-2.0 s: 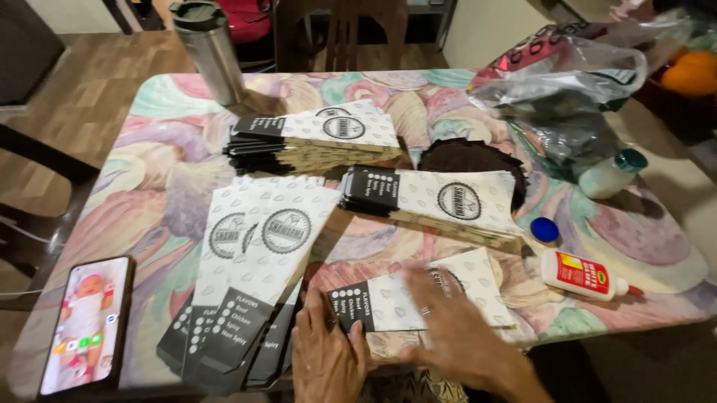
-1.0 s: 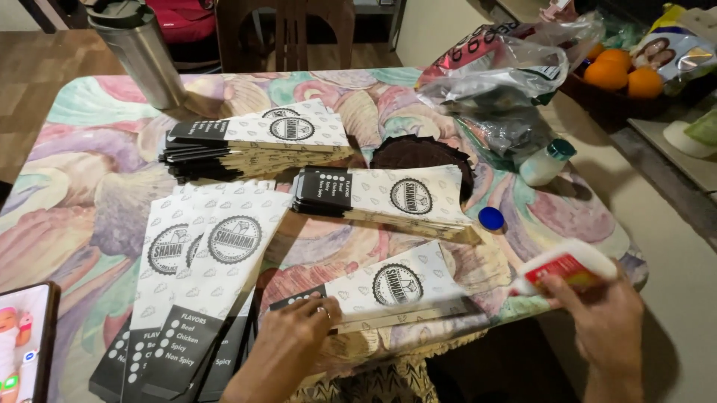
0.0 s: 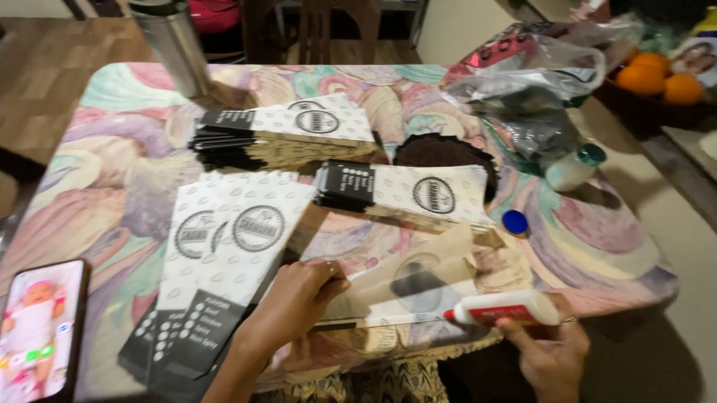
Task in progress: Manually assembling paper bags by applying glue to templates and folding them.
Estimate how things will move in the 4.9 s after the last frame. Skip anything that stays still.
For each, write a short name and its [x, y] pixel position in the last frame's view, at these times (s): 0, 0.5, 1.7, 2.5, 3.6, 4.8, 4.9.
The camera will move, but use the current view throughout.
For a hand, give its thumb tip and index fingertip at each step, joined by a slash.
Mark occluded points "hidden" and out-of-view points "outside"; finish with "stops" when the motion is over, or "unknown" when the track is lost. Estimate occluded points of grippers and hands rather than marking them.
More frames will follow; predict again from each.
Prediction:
white glue bottle with red nozzle: [502, 310] [349, 320] [554, 278] [551, 266] [551, 266] [551, 306] [548, 308]
black and white shawarma paper bag: [392, 289] [392, 281] [389, 298] [197, 265] [204, 272] stops
black and white shawarma paper bag: [406, 190] [406, 190] [406, 190] [396, 268] [397, 287] stops
left hand: [347, 283]/[336, 294] [322, 286]/[332, 284] [368, 352]/[365, 334] [257, 318]/[253, 320] [344, 337]/[354, 315] [342, 295]/[342, 291] [344, 293]/[342, 289]
right hand: [501, 320]/[525, 303] [353, 334]/[369, 307] [546, 274]/[565, 258] [453, 291]/[421, 272] [509, 288]/[496, 271] [547, 318]/[572, 300] [547, 317]/[571, 301]

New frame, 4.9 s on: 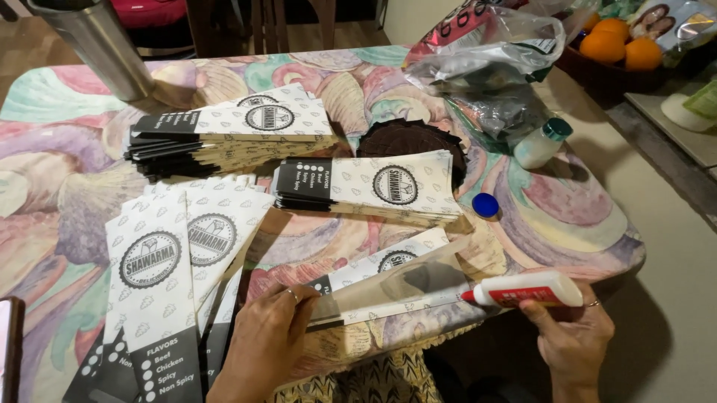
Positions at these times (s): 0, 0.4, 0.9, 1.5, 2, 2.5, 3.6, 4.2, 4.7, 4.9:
white glue bottle with red nozzle: [524, 292] [420, 311] [332, 312] [460, 344] [538, 288] [531, 240] stops
black and white shawarma paper bag: [370, 282] [374, 280] [380, 268] [373, 287] [374, 287] [366, 291] [358, 293] [366, 292] stops
left hand: [314, 301]/[312, 297] [307, 292]/[303, 304] [300, 307]/[307, 293] [327, 354]/[330, 320] [326, 350]/[328, 318] [336, 345]/[338, 327] [345, 362]/[340, 326] [361, 341]/[357, 322] [356, 337]/[355, 324] [365, 355]/[357, 328]
right hand: [524, 302]/[547, 282] [424, 323]/[443, 303] [339, 330]/[351, 302] [462, 344]/[456, 315] [540, 280]/[547, 264] [449, 305]/[439, 295] [368, 307]/[353, 265] [417, 302]/[406, 251] [418, 301]/[406, 250] [382, 305]/[366, 265]

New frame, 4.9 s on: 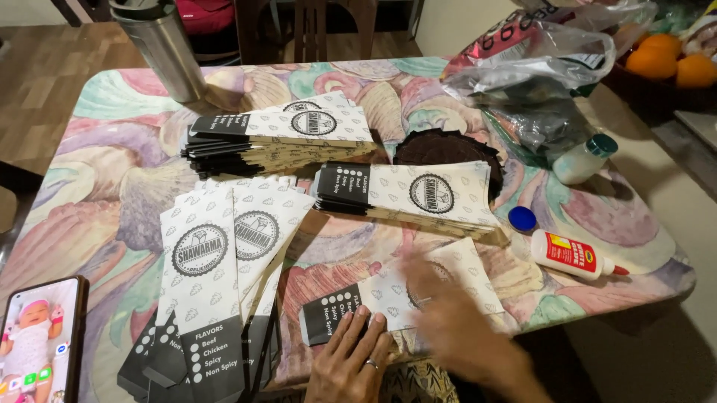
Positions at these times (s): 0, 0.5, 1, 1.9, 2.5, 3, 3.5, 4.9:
black and white shawarma paper bag: [399, 293] [398, 295] [403, 300] [219, 274] [224, 280] stops
black and white shawarma paper bag: [403, 190] [403, 190] [403, 190] [388, 296] stops
left hand: [396, 360]/[390, 333] [384, 321]/[372, 282] [415, 381]/[378, 296] [237, 302]/[230, 293] [349, 340]/[361, 321] [350, 339]/[362, 321] [352, 342]/[361, 325] [359, 330]/[343, 293]
right hand: [417, 312]/[402, 270] [420, 312]/[418, 259] [510, 276]/[493, 240] [432, 326]/[422, 304] [471, 329]/[466, 316] [463, 323]/[458, 313] [428, 322]/[417, 266] [417, 317]/[429, 250]

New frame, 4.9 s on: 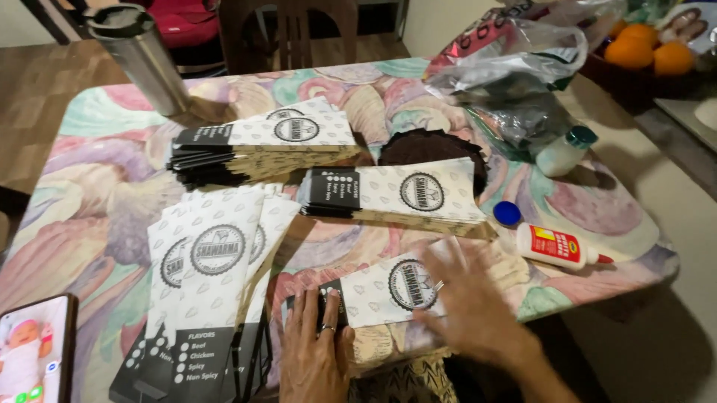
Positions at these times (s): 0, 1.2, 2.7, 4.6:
white glue bottle with red nozzle: [557, 246] [570, 297] [373, 320] [539, 246]
black and white shawarma paper bag: [381, 291] [390, 286] [396, 264] [360, 302]
left hand: [350, 328]/[334, 293] [354, 325]/[355, 316] [317, 296]/[333, 289] [310, 358]/[283, 346]
right hand: [405, 312]/[414, 246] [564, 308]/[594, 294] [369, 338]/[379, 310] [531, 225]/[535, 208]

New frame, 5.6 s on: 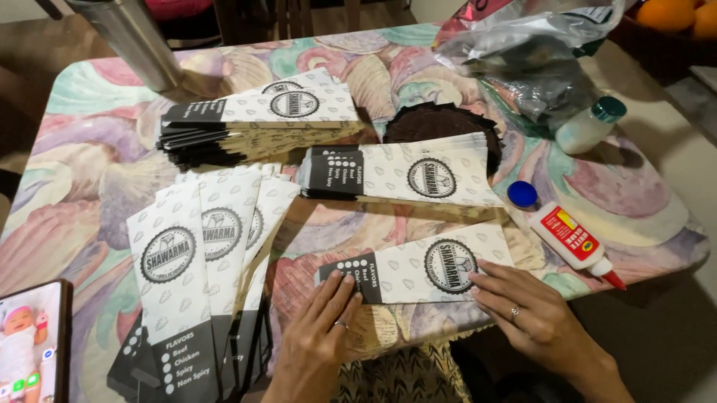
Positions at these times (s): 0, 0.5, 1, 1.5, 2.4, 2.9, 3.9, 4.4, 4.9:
white glue bottle with red nozzle: [572, 240] [572, 240] [576, 240] [602, 290] [524, 288] [376, 301] [601, 257] [585, 244] [585, 244]
black and white shawarma paper bag: [417, 269] [420, 270] [418, 267] [420, 265] [415, 267] [424, 260] [419, 277] [266, 266] [224, 285]
black and white shawarma paper bag: [400, 174] [400, 174] [400, 174] [400, 174] [400, 174] [400, 174] [400, 174] [401, 166] [407, 221]
left hand: [341, 327]/[358, 298] [341, 322]/[360, 298] [340, 324]/[356, 299] [337, 296]/[344, 284] [340, 279]/[340, 283] [328, 286]/[338, 273] [384, 359]/[366, 318] [215, 342]/[198, 347] [185, 330]/[218, 332]
right hand: [481, 309]/[471, 293] [488, 308]/[481, 293] [568, 252]/[598, 219] [587, 298]/[611, 284] [511, 297]/[540, 285] [367, 321]/[379, 290] [596, 258]/[613, 251] [447, 208]/[441, 191] [473, 248]/[454, 231]

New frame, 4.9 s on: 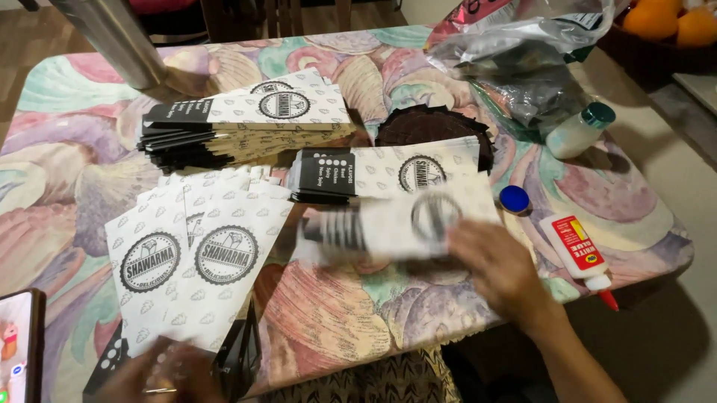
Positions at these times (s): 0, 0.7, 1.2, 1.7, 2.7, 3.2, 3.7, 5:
white glue bottle with red nozzle: [578, 251] [578, 251] [586, 263] [639, 292] [502, 303] [388, 316] [491, 341] [583, 260]
black and white shawarma paper bag: [213, 289] [241, 281] stops
black and white shawarma paper bag: [403, 224] [410, 279] [413, 279] [413, 279] [417, 276] [424, 271] [419, 279] hidden
black and white shawarma paper bag: [390, 171] [390, 171] [390, 171] [390, 171] [390, 171] [390, 171] [390, 171] [414, 224]
left hand: [171, 335]/[206, 337] [356, 342]/[360, 314] [348, 340]/[361, 309] [352, 330]/[360, 308] [344, 287]/[338, 289] [339, 297]/[347, 284] [367, 351]/[371, 311] unknown
right hand: [469, 252]/[451, 235] [524, 293]/[511, 282] [590, 265]/[596, 259] [639, 303]/[650, 289] [497, 313]/[521, 293] [381, 336]/[386, 303] [499, 348]/[475, 299] [486, 256]/[455, 237]

